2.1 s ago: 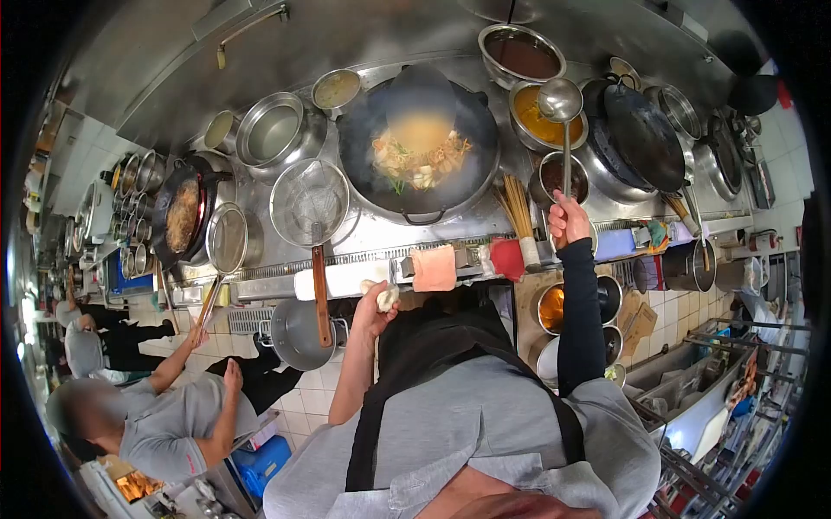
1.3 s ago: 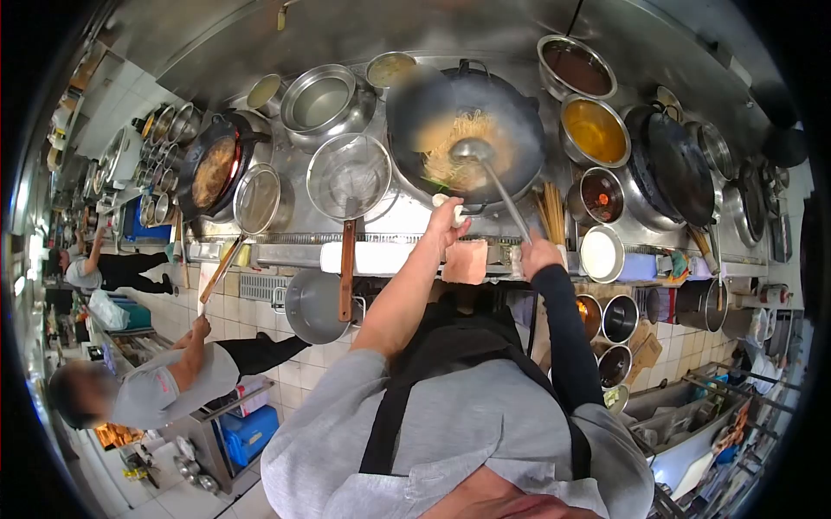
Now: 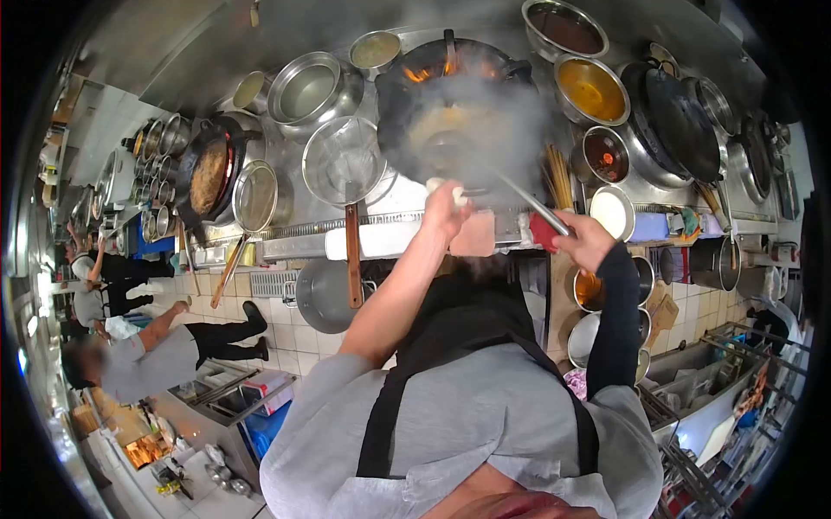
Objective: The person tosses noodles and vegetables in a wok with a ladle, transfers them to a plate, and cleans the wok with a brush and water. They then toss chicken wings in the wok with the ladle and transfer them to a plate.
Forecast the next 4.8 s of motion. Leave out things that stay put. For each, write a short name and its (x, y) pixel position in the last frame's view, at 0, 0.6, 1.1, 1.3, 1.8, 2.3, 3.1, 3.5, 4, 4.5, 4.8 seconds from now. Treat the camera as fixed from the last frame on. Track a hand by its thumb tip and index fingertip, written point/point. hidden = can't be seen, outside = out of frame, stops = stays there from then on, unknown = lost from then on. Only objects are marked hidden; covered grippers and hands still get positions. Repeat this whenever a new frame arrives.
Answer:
black two-handled wok: (460, 136) (459, 108) (459, 108) (459, 108) (462, 110) (460, 139) (458, 141) (455, 137) (457, 109) stops
long-handled steel ladle: (504, 182) (530, 139) (465, 137) (520, 166) (486, 163) (505, 168) (503, 169) (510, 161) (528, 129) (472, 99) (495, 164)
small white rolled cloth: (451, 192) (451, 180) (427, 264) (418, 256) (450, 180) (458, 220) (448, 202) (453, 224) (452, 188) (450, 189) (452, 180)
stir-fried noodles and vegetables: (452, 132) (454, 117) (467, 120) (466, 119) (461, 114) (463, 127) (458, 118) (458, 95) (456, 106) (450, 111) (462, 112)
left hand: (456, 187)/(457, 187) (458, 173)/(458, 178) (430, 249)/(443, 255) (416, 239)/(430, 243) (461, 171)/(458, 177) (464, 213)/(463, 215) (457, 196)/(454, 198) (462, 217)/(459, 217) (458, 173)/(461, 182) (444, 167)/(461, 183) (465, 175)/(461, 177)
right hand: (558, 245)/(554, 224) (565, 212)/(567, 197) (519, 186)/(513, 166) (588, 213)/(581, 190) (530, 222)/(530, 201) (553, 235)/(551, 216) (568, 237)/(563, 215) (568, 239)/(567, 213) (537, 197)/(540, 189) (482, 157)/(484, 153) (552, 221)/(545, 197)

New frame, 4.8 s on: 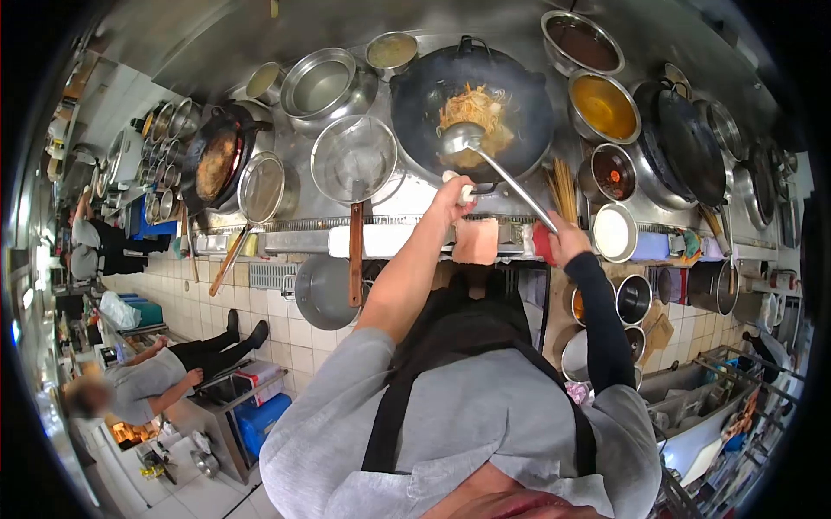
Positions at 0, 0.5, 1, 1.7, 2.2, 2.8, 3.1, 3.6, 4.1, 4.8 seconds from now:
black two-handled wok: (471, 117) (471, 147) (472, 136) (472, 118) (470, 116) (470, 153) (468, 156) (468, 147) (473, 116) (473, 115)
long-handled steel ladle: (504, 174) (513, 176) (514, 171) (544, 148) (492, 113) (519, 187) (510, 167) (516, 166) (530, 170) (481, 122)
small white rolled cloth: (460, 187) (467, 225) (464, 215) (461, 188) (461, 187) (461, 212) (461, 258) (459, 241) (459, 189) (459, 190)
stir-fried noodles and vegetables: (475, 121) (475, 128) (466, 122) (470, 113) (464, 120) (471, 152) (472, 116) (473, 105) (473, 117) (468, 119)
left hand: (473, 183)/(470, 184) (474, 220)/(473, 223) (469, 208)/(467, 209) (471, 182)/(470, 184) (470, 181)/(469, 183) (473, 203)/(472, 204) (471, 250)/(471, 251) (471, 237)/(466, 236) (467, 177)/(467, 182) (457, 170)/(468, 187)
right hand: (556, 235)/(551, 211) (554, 244)/(553, 224) (554, 234)/(555, 213) (554, 223)/(556, 208) (490, 167)/(491, 162) (566, 268)/(557, 257) (544, 239)/(545, 223) (551, 240)/(553, 217) (561, 235)/(565, 219) (491, 172)/(495, 164)

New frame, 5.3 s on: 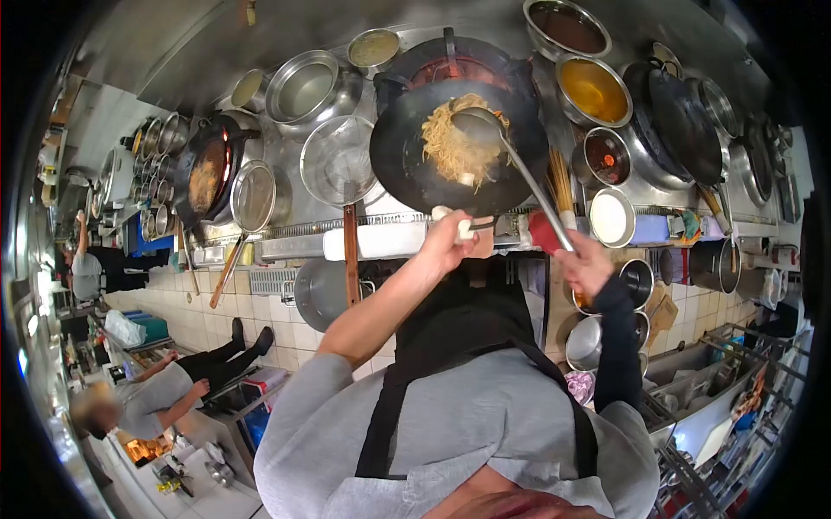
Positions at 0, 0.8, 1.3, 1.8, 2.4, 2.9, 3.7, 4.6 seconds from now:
black two-handled wok: (458, 149) (457, 137) (456, 116) (456, 111) (457, 109) (458, 143) (454, 131) (453, 118)
long-handled steel ladle: (522, 167) (502, 168) (546, 179) (493, 126) (491, 170) (499, 168) (546, 187) (501, 161)
small white rolled cloth: (457, 223) (452, 218) (446, 187) (449, 183) (448, 182) (455, 230) (438, 200) (449, 183)
stir-fried noodles and vegetables: (464, 140) (455, 110) (456, 117) (449, 111) (461, 122) (461, 120) (448, 127) (436, 126)
left hand: (469, 215)/(466, 215) (458, 212)/(457, 215) (456, 181)/(454, 182) (458, 177)/(455, 176) (461, 177)/(457, 180) (463, 225)/(462, 227) (447, 195)/(445, 195) (460, 182)/(457, 183)
right hand: (559, 255)/(554, 234) (539, 234)/(541, 211) (596, 244)/(595, 216) (502, 180)/(501, 181) (537, 231)/(537, 213) (536, 238)/(535, 223) (602, 257)/(600, 225) (510, 237)/(510, 226)

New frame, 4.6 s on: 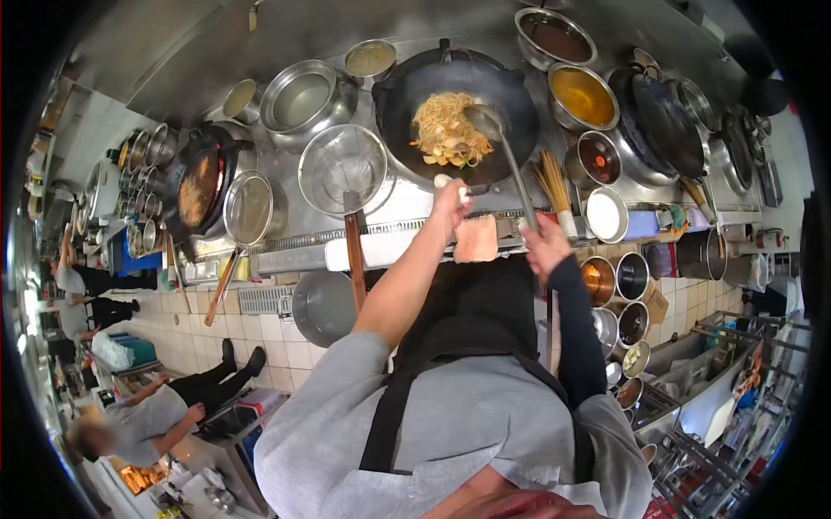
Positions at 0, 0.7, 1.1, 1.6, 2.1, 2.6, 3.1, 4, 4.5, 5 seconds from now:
black two-handled wok: (457, 125) (465, 154) (464, 165) (460, 145) (481, 169) (472, 185) (463, 181) (519, 278) (565, 451) (589, 504)
long-handled steel ladle: (512, 162) (515, 189) (512, 173) (525, 161) (518, 196) (523, 199) (495, 228) (530, 375) (509, 517) outside
small white rolled cloth: (454, 188) (455, 213) (463, 253) (445, 233) (454, 250) (439, 268) (423, 260) (429, 329) (489, 420) (557, 472)
stir-fried noodles and vegetables: (449, 130) (459, 146) (465, 111) (455, 108) (485, 152) (484, 153) (468, 167) (537, 296) (568, 479) outside
left hand: (466, 186)/(463, 188) (465, 206)/(463, 207) (473, 238)/(470, 239) (457, 228)/(455, 228) (470, 254)/(466, 253) (451, 269)/(447, 267) (434, 261)/(432, 260) (439, 338)/(437, 334) (487, 428)/(487, 426) (545, 479)/(552, 477)
right hand: (524, 234)/(522, 224) (566, 258)/(563, 238) (564, 237)/(562, 214) (579, 237)/(578, 217) (543, 230)/(530, 231) (553, 269)/(540, 252) (516, 288)/(499, 275) (511, 425)/(506, 408) outside outside

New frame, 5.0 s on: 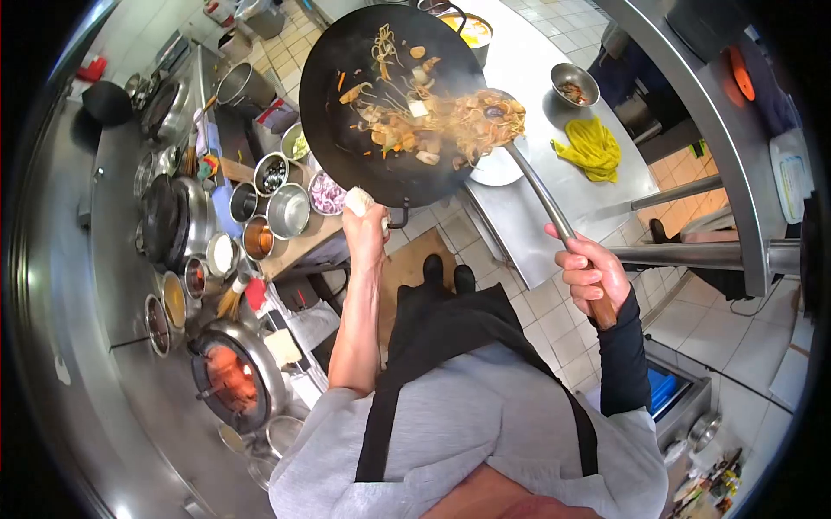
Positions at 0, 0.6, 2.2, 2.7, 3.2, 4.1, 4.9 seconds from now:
black two-handled wok: (393, 106) (397, 64) (426, 61) (419, 67) (417, 66) (429, 65) (430, 71)
long-handled steel ladle: (532, 179) (528, 182) (493, 84) (453, 109) (503, 161) (493, 104) (514, 141)
small white rolled cloth: (362, 205) (340, 147) (372, 133) (364, 135) (359, 131) (370, 135) (366, 131)
stir-fried noodles and vegetables: (441, 125) (469, 116) (491, 131) (489, 144) (489, 144) (489, 144) (492, 153)
left hand: (381, 209)/(377, 200) (361, 153)/(355, 142) (391, 137)/(384, 131) (380, 136)/(380, 135) (374, 135)/(372, 134) (385, 137)/(382, 135) (383, 136)/(380, 132)
right hand: (575, 241)/(553, 229) (514, 240)/(519, 227) (469, 132)/(469, 128) (497, 182)/(498, 155) (555, 234)/(552, 205) (498, 181)/(510, 160) (551, 219)/(554, 187)

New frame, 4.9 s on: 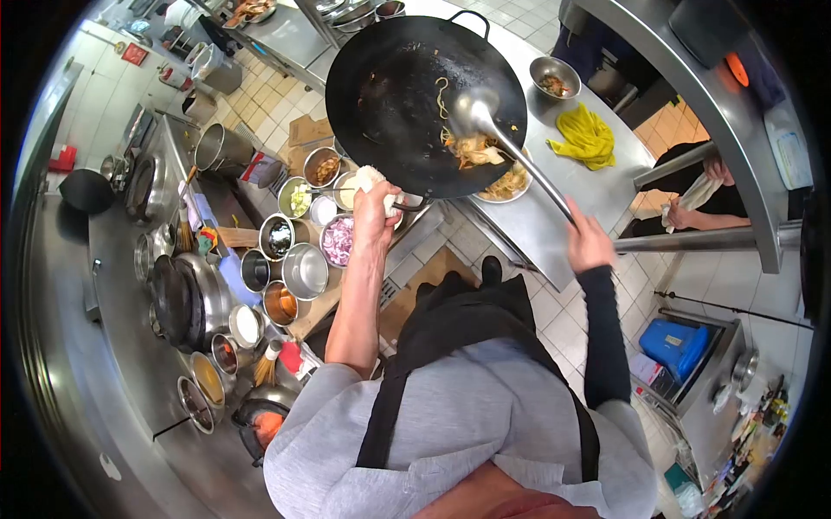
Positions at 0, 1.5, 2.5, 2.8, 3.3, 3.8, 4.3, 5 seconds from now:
black two-handled wok: (426, 108) (420, 93) (360, 140) (300, 280) (290, 449) (286, 449) stops
long-handled steel ladle: (522, 160) (524, 208) (575, 206) (570, 212) (557, 226) (271, 297) (231, 442) (285, 503)
small white rolled cloth: (375, 186) (378, 171) (348, 261) (348, 405) (333, 484) (329, 462) (312, 440) (428, 410)
left hand: (395, 187)/(390, 183) (400, 176)/(392, 169) (362, 253)/(354, 254) (339, 394)/(341, 394) (324, 476)/(328, 475) (320, 460)/(322, 457) (304, 436)/(306, 434) (414, 403)/(428, 405)
right hand: (573, 229)/(570, 198) (543, 274)/(551, 252) (591, 290)/(592, 266) (588, 288)/(589, 263) (557, 288)/(558, 275) (343, 346)/(332, 326) (251, 422)/(253, 421) (294, 493)/(291, 492)

